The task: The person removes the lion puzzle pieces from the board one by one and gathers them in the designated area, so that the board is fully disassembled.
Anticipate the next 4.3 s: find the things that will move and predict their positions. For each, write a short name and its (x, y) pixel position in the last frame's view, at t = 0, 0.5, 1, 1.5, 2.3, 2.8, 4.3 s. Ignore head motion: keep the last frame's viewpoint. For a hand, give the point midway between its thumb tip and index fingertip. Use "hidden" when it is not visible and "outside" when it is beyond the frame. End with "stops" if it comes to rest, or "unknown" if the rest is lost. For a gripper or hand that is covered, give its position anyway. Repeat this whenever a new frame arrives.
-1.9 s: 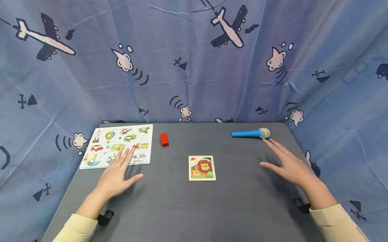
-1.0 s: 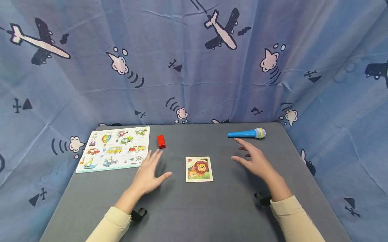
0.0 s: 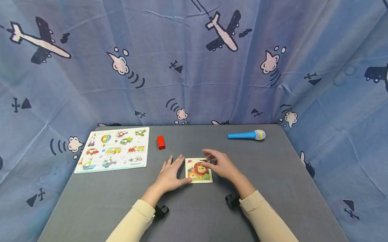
cream puzzle piece with red logo: (191, 162) (191, 162) (191, 162) (189, 163) (190, 163) (190, 161) (203, 162)
right hand: (208, 157) (197, 160) (196, 162) (197, 162) (196, 163) (196, 163) (209, 157)

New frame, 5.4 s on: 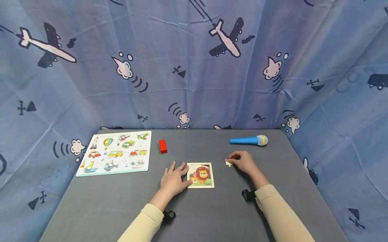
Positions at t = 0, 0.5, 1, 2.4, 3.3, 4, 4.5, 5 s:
cream puzzle piece with red mane: (201, 167) (201, 167) (201, 167) (200, 167) (204, 162) (228, 160) (239, 159) (240, 161)
right hand: (234, 158) (228, 155) (212, 162) (202, 169) (211, 159) (234, 157) (247, 155) (247, 157)

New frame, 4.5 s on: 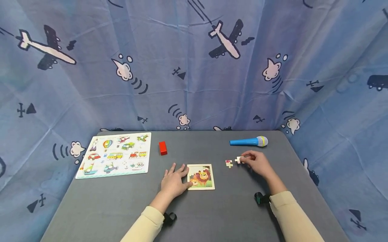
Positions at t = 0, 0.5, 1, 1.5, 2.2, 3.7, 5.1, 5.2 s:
corner puzzle piece with mane and leaves: (207, 169) (207, 169) (207, 169) (207, 169) (207, 169) (208, 169) (252, 161) (253, 162)
right hand: (247, 157) (247, 158) (242, 154) (227, 158) (209, 167) (210, 171) (257, 156) (257, 157)

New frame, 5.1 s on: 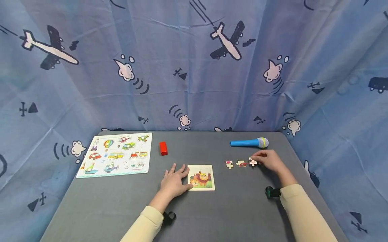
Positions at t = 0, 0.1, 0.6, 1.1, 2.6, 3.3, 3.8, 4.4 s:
green and orange puzzle piece: (193, 177) (193, 177) (193, 177) (193, 177) (193, 177) (194, 175) (198, 173) (225, 172)
right hand: (257, 157) (258, 158) (258, 154) (243, 154) (197, 174) (198, 175) (205, 172) (231, 169)

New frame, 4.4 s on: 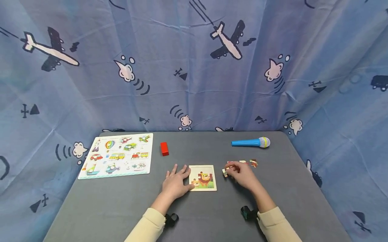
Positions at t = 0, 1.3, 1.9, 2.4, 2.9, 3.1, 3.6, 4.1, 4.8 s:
green and orange puzzle piece: (226, 172) hidden (233, 175) stops
red and yellow lion face puzzle piece: (203, 178) (203, 178) (203, 178) (203, 175) (202, 172) (206, 171) (232, 168) (245, 172) (245, 174)
right hand: (232, 169) (227, 162) (206, 172) (206, 175) (206, 171) (212, 170) (235, 167) (251, 171) (246, 162)

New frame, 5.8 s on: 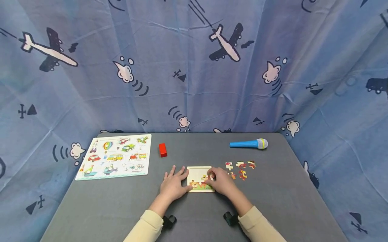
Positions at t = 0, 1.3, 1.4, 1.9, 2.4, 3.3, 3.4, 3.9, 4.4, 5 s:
puzzle piece with lion cheek and mane: (207, 177) (232, 170) (236, 168) (249, 171) (254, 175) stops
right hand: (212, 178) (240, 167) (245, 166) (259, 168) (263, 172) (250, 167) (246, 167) (225, 170) (202, 183) (200, 186)

